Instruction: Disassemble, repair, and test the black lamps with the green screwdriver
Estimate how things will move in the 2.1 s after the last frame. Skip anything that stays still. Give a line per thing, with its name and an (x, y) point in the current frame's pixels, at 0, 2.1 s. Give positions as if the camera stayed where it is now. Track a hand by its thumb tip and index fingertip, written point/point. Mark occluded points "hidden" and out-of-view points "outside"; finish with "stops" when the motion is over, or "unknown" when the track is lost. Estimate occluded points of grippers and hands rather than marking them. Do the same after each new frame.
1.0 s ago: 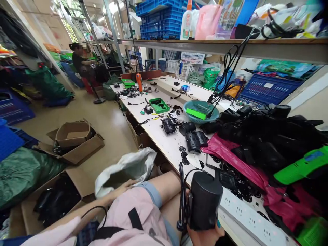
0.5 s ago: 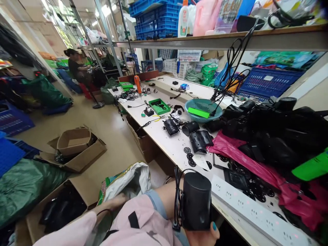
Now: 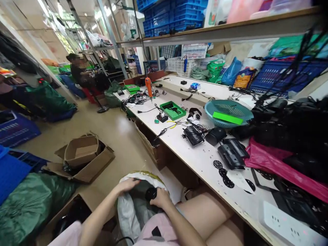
white woven sack with green and yellow print: (139, 204) (146, 181)
left hand: (143, 182)/(142, 181) (137, 129)/(135, 130)
right hand: (149, 192)/(151, 191) (160, 158)/(158, 159)

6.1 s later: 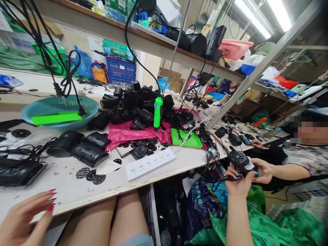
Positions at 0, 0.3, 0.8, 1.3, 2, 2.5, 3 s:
open black lamp with exposed wiring and cord: (241, 162) (188, 183) outside outside outside outside outside
right hand: (256, 174)/(239, 167) (201, 199)/(192, 200) outside/(101, 231) outside (137, 181)/(138, 176) (129, 178)/(132, 176) (131, 179)/(133, 174)

